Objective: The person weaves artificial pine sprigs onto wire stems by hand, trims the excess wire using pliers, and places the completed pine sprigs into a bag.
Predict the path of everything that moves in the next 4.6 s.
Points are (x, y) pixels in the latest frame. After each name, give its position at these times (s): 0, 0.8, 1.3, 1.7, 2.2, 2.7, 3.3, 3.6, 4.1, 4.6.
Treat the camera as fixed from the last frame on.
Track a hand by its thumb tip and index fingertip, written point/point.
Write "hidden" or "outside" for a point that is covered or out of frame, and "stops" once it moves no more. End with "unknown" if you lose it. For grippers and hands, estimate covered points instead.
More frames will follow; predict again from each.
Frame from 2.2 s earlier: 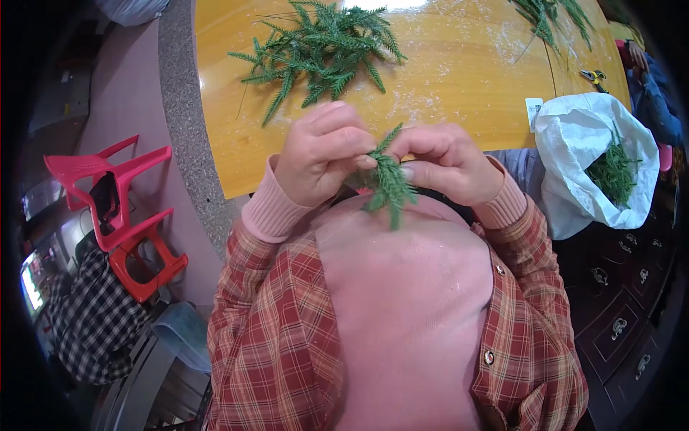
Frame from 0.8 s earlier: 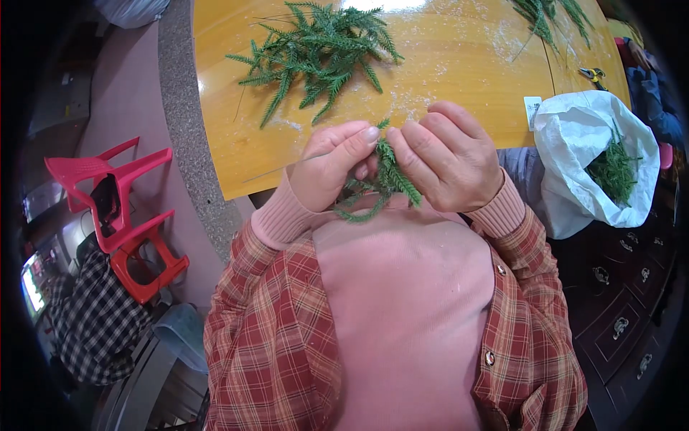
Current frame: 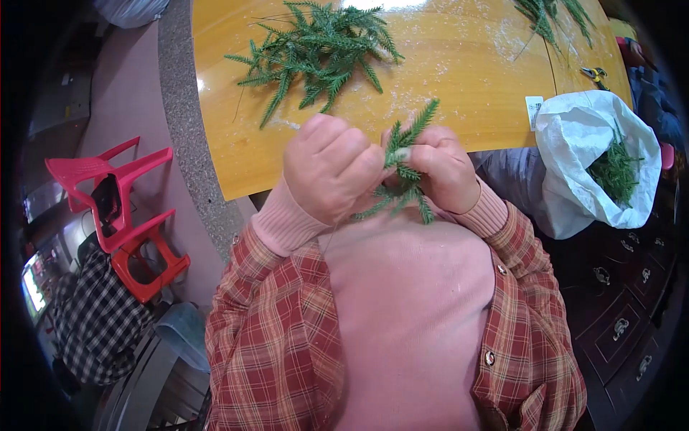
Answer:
artificial pine sprig: (403, 167) (373, 152) (382, 154) (384, 161) (375, 157) (389, 172) (393, 182) (393, 166) (392, 113) (386, 125)
left hand: (385, 154)/(371, 150) (370, 134)/(349, 145) (386, 166)/(393, 149) (365, 160)/(379, 159) (363, 140)/(354, 140) (374, 156)/(365, 149) (381, 169)/(364, 162) (379, 146)/(361, 125) (371, 143)/(374, 121) (371, 148)/(371, 134)
right hand: (394, 153)/(393, 166) (389, 145)/(389, 116) (405, 135)/(399, 110) (405, 137)/(402, 116) (398, 144)/(390, 135) (374, 180)/(366, 172) (393, 170)/(396, 146) (395, 162)/(397, 137) (402, 133)/(400, 124) (403, 138)/(400, 143)

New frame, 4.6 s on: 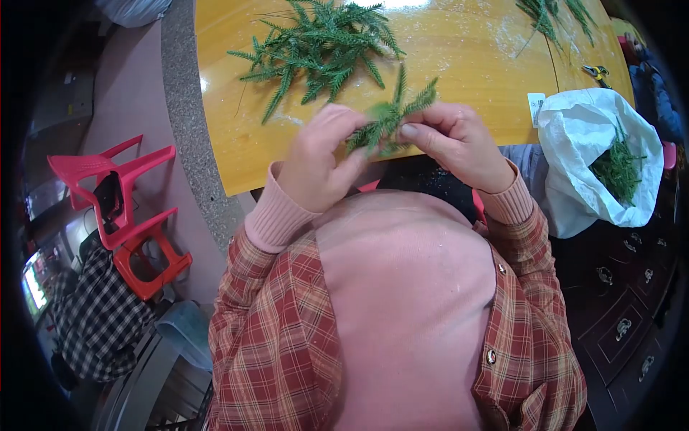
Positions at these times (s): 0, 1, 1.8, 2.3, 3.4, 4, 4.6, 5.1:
artificial pine sprig: (388, 119) (381, 123) (380, 118) (367, 125) (330, 102) (305, 93) (325, 117) (335, 121)
yellow and black needle-nose pliers: (596, 72) (596, 72) (596, 72) (596, 72) (615, 77) (501, 62) (441, 140) (423, 163)
left hand: (372, 142)/(373, 128) (368, 131)/(380, 158) (372, 141)/(382, 156) (352, 130)/(360, 150) (303, 124)/(335, 120) (277, 117)/(310, 115) (290, 125)/(320, 123) (318, 129)/(341, 139)
right hand: (405, 132)/(402, 137) (407, 143)/(410, 138) (415, 138)/(421, 129) (503, 74)/(502, 50) (610, 75)/(616, 77) (522, 76)/(509, 69) (460, 159)/(406, 152) (450, 193)/(430, 206)

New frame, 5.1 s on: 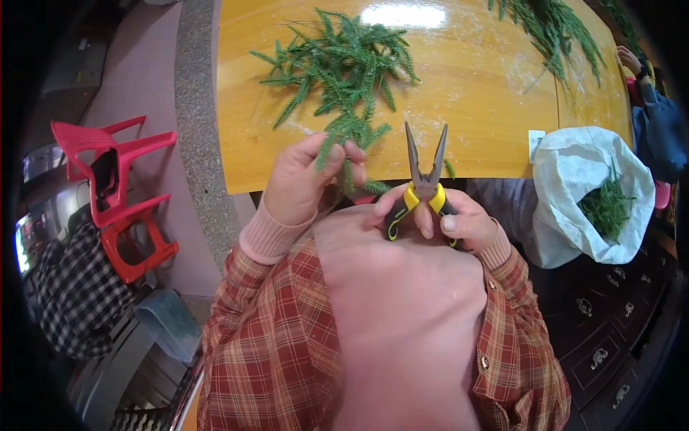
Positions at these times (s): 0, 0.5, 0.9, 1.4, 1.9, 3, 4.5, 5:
artificial pine sprig: (351, 140) (351, 138) (355, 141) (354, 148) (365, 149) (367, 140) stops
yellow and black needle-nose pliers: (425, 190) (414, 181) (406, 177) (409, 169) (401, 170) (400, 159) (405, 165) (410, 164)
left hand: (335, 146)/(353, 157) (344, 162)/(357, 165) (348, 165)/(362, 169) (354, 164)/(373, 172) (376, 179)/(385, 181) (380, 160)/(386, 176) (377, 168)/(374, 176) (356, 146)/(370, 160)
right hand: (448, 220)/(427, 230) (414, 208)/(412, 180) (405, 202)/(407, 171) (407, 193)/(416, 167) (400, 193)/(413, 170) (395, 175)/(410, 161) (400, 185)/(405, 152) (415, 206)/(393, 152)

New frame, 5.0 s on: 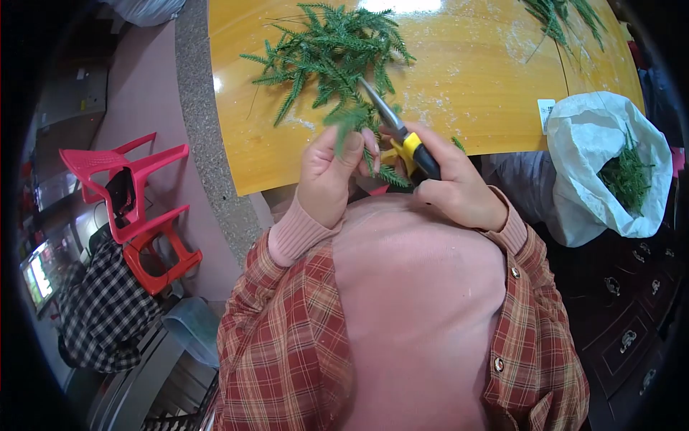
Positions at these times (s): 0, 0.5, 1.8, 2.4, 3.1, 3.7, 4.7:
artificial pine sprig: (357, 124) (348, 119) (242, 131) outside outside (296, 19) (296, 19)
yellow and black needle-nose pliers: (406, 141) (471, 116) (503, 98) (485, 125) (463, 135) (450, 156) (459, 144)
artificial pine sprig: hidden hidden hidden hidden hidden (345, 45) (407, 126)
left hand: (349, 131)/(367, 144) (343, 124)/(360, 139) (253, 144)/(262, 133) outside outside (361, 58)/(357, 52) (389, 153)/(389, 138)
right hand: (423, 188)/(393, 133) (442, 138)/(448, 98) (497, 106)/(503, 78) (473, 131)/(480, 104) (453, 146)/(457, 113) (445, 185)/(427, 156) (425, 173)/(427, 144)

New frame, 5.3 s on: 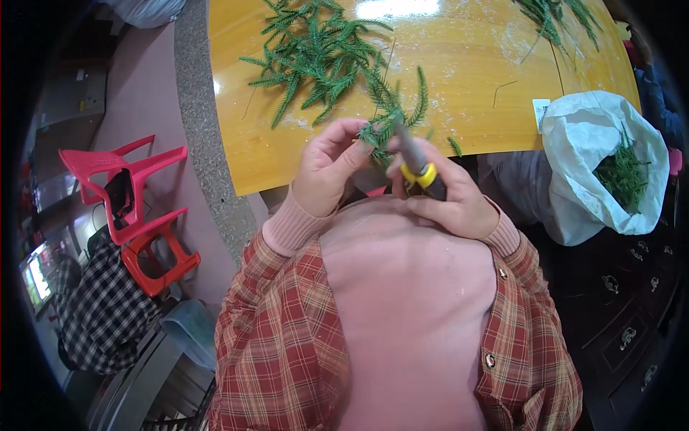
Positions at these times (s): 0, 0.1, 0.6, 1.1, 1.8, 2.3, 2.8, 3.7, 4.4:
yellow and black needle-nose pliers: (418, 169) (427, 159) (427, 161) (429, 155) (411, 152) (407, 151) (409, 159) (459, 137) (472, 103)
artificial pine sprig: (388, 116) (384, 119) (371, 114) (372, 121) (392, 132) (391, 135) (394, 139) (366, 126) (383, 166)
left hand: (367, 144)/(372, 128) (365, 143)/(368, 129) (357, 147)/(352, 129) (365, 161)/(357, 144) (373, 170)/(379, 157) (373, 167)/(374, 154) (378, 172)/(375, 159) (348, 146)/(346, 136) (372, 160)/(373, 154)
right hand: (409, 203)/(392, 160) (412, 196)/(396, 149) (422, 183)/(412, 156) (446, 177)/(427, 129) (429, 166)/(420, 121) (427, 161)/(422, 131) (420, 170)/(415, 144) (447, 172)/(424, 115) (447, 130)/(433, 105)

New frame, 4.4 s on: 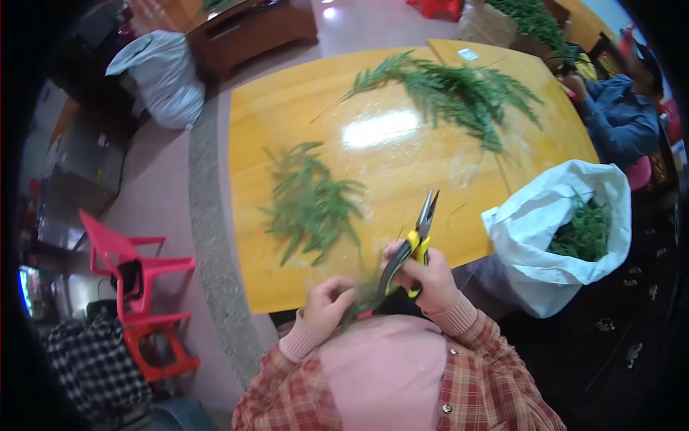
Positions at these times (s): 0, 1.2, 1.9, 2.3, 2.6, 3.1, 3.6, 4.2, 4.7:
yellow and black needle-nose pliers: (418, 241) (410, 276) (400, 284) (396, 285) (395, 278) (393, 272) (377, 283) (381, 286) (377, 277)
artificial pine sprig: (364, 293) (299, 176) hidden hidden hidden hidden hidden hidden hidden
artificial pine sprig: hidden (324, 207) (315, 230) (310, 227) (300, 246) (328, 257) (350, 267) stops
left hand: (355, 290)/(356, 285) (338, 224)/(324, 221) (321, 254)/(303, 246) (294, 252)/(297, 254) (306, 273)/(298, 264) (332, 291)/(325, 282) (348, 301)/(350, 292) (351, 301)/(353, 293) (348, 290)/(344, 285)
right hand: (401, 265)/(392, 248) (406, 301)/(395, 277) (392, 303)/(379, 286) (394, 305)/(380, 273) (396, 298)/(381, 269) (413, 288)/(391, 252) (393, 286)/(379, 258) (389, 293)/(382, 273) (389, 287)/(377, 267)

